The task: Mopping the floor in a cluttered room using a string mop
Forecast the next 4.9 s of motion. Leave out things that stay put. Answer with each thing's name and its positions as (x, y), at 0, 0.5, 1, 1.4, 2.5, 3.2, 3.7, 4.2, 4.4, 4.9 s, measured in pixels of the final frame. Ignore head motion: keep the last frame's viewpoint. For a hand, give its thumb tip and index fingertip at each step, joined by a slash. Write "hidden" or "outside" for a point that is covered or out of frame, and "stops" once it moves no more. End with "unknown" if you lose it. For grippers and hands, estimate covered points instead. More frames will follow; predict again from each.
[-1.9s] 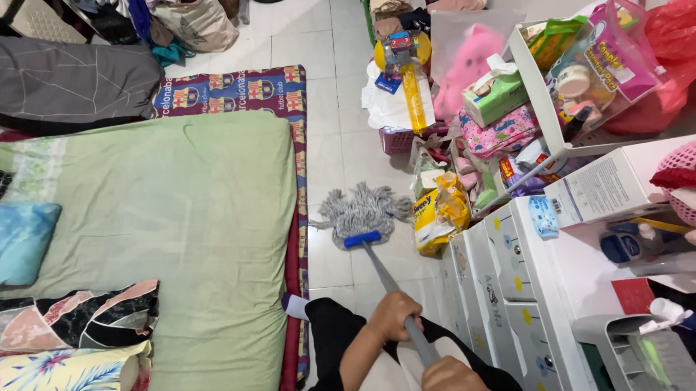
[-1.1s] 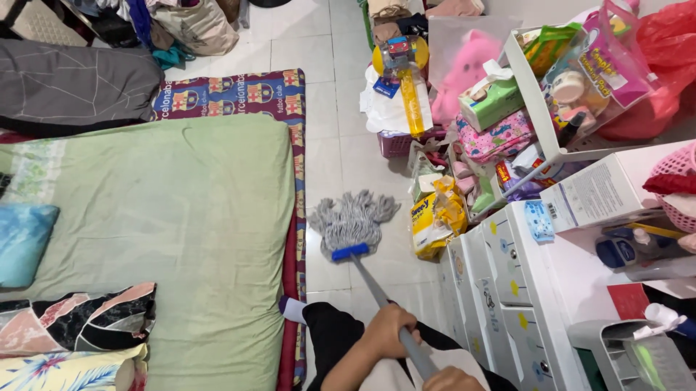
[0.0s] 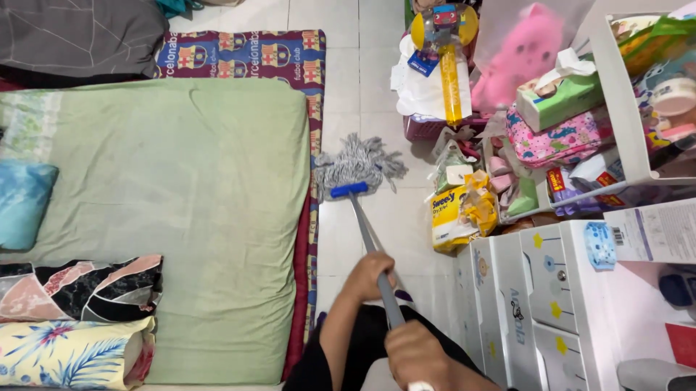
grey string mop with blue clamp: (363, 226) (357, 199) (336, 222) (302, 288) (308, 270) (314, 233) (307, 262) (307, 256) (309, 233) (313, 230)
left hand: (388, 280)/(384, 280) (389, 247)/(386, 244) (368, 275)/(361, 274) (358, 346)/(340, 343) (352, 316)/(345, 313) (346, 286)/(341, 280) (351, 317)/(339, 313) (344, 309)/(332, 309) (340, 291)/(333, 291) (342, 286)/(333, 287)
right hand: (395, 379)/(415, 380) (391, 317)/(402, 321) (331, 365)/(349, 373) outside outside outside outside outside outside outside

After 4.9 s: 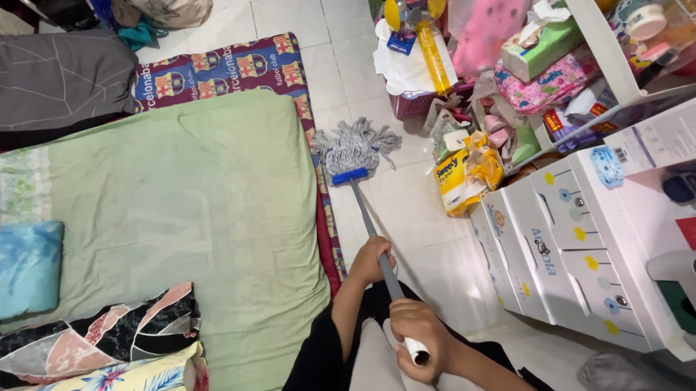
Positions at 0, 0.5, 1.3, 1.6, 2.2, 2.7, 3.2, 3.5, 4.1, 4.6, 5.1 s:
grey string mop with blue clamp: (363, 209) (371, 238) (365, 211) (362, 198) (356, 155) (372, 212) (371, 210) (364, 185) (383, 232) (378, 212) (383, 227)
left hand: (391, 258)/(384, 261) (400, 281)/(394, 285) (391, 252)/(382, 257) (387, 234)/(382, 232) (378, 226)/(382, 201) (416, 292)/(398, 281) (413, 297)/(400, 292) (391, 275)/(397, 269) (422, 321)/(416, 324) (413, 291)/(400, 288) (417, 309)/(405, 306)
right hand: (397, 344)/(409, 343) (407, 384)/(423, 377) (393, 334)/(404, 336) (383, 299)/(389, 302) (379, 254)/(384, 249) (403, 345)/(413, 344) (401, 355)/(416, 353) (397, 324)/(406, 323) (419, 387)/(433, 383) (407, 348)/(417, 346) (405, 367)/(421, 369)

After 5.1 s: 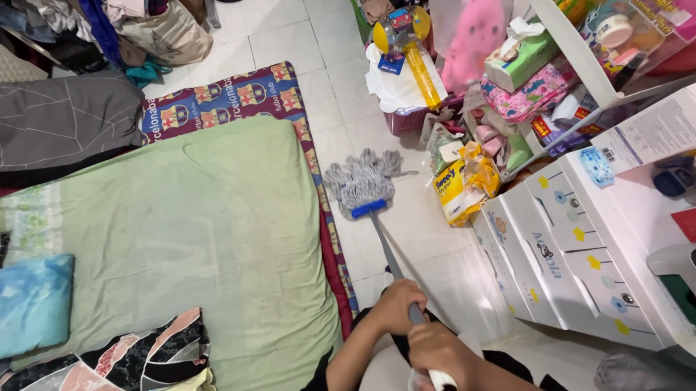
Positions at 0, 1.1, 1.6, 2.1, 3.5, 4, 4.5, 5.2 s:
grey string mop with blue clamp: (383, 237) (382, 229) (395, 266) (395, 260) (392, 205) (412, 252) (421, 230) (410, 206)
left hand: (423, 317)/(410, 314) (413, 305)/(402, 304) (445, 333)/(420, 341) (435, 312)/(417, 322) (412, 286)/(411, 286) (444, 326)/(444, 329) (438, 306)/(440, 306) (423, 277)/(422, 281)
right hand: (412, 371)/(428, 373) (403, 366)/(411, 365) (426, 366)/(435, 379) (414, 385)/(432, 384) (396, 329)/(411, 333) (434, 366)/(450, 378) (449, 371)/(463, 367) (421, 323)/(430, 325)

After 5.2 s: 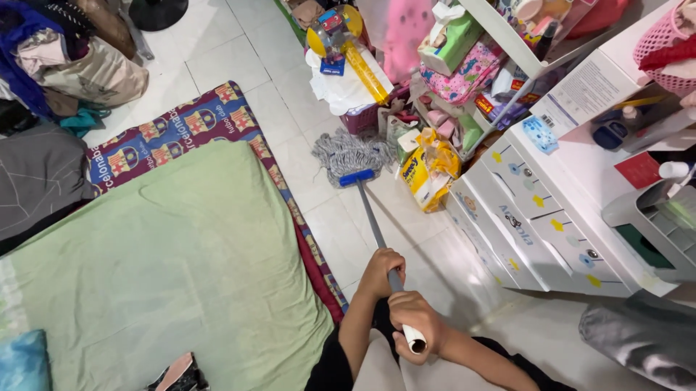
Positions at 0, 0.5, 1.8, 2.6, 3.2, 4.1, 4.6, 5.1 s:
grey string mop with blue clamp: (369, 211) (378, 220) (450, 193) (450, 202) (436, 186) (495, 218) (484, 204) (451, 193)
left hand: (398, 276)/(398, 280) (414, 285)/(410, 287) (492, 250)/(495, 251) (484, 260)/(487, 260) (469, 249)/(476, 250) (544, 280)/(544, 282) (506, 257)/(508, 256) (473, 247)/(475, 242)
right hand: (394, 331)/(404, 330) (412, 340)/(424, 340) (554, 283)/(558, 283) (556, 314)/(557, 309) (528, 291)/(537, 286) (625, 313)/(628, 313) (620, 298)/(612, 294) (549, 288)/(554, 285)

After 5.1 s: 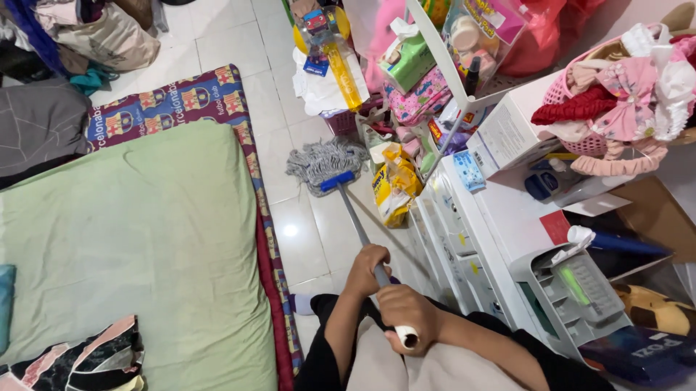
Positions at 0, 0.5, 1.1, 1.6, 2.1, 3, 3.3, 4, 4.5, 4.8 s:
grey string mop with blue clamp: (351, 213) (349, 208) (363, 238) (350, 216) (346, 232) (327, 221) (331, 228) (316, 220) (339, 243) (354, 267)
left hand: (382, 271)/(383, 267) (392, 262)/(389, 263) (417, 286)/(404, 293) (397, 263)/(387, 266) (401, 283)/(390, 288) (376, 273)/(366, 276) (386, 282)/(375, 281) (367, 269)/(359, 270) (389, 286)/(379, 288) (412, 320)/(394, 324)
right hand: (383, 330)/(398, 328) (390, 324)/(400, 321) (421, 364)/(435, 355) (398, 327)/(410, 321) (400, 348)/(413, 347) (377, 334)/(383, 334) (385, 340)/(394, 338) (361, 327)/(372, 323) (373, 361)/(387, 350) outside/(426, 387)

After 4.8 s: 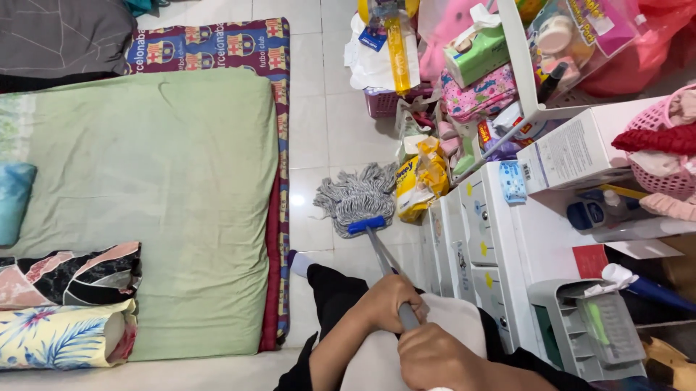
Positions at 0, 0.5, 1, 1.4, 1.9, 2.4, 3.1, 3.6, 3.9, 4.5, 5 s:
grey string mop with blue clamp: (377, 248) (378, 211) (379, 206) (390, 240) (380, 197) (366, 172) (301, 203) (285, 202) (300, 180) (292, 181) (273, 189)
left hand: (418, 314)/(400, 313) (409, 269)/(399, 271) (406, 263)/(392, 266) (434, 299)/(416, 306) (416, 269)/(403, 274) (389, 253)/(381, 254) (313, 296)/(297, 291) (294, 276)/(288, 277) (302, 253)/(297, 250) (304, 267)/(301, 263) (300, 262)/(294, 262)
right hand: (411, 382)/(430, 381) (392, 321)/(413, 332) (386, 315)/(406, 327) (423, 368)/(446, 377) (397, 328)/(420, 335) (362, 293)/(378, 304) (208, 327)/(239, 348) (173, 313)/(212, 326) (221, 286)/(235, 299) (215, 299)/(234, 320) (187, 314)/(195, 307)

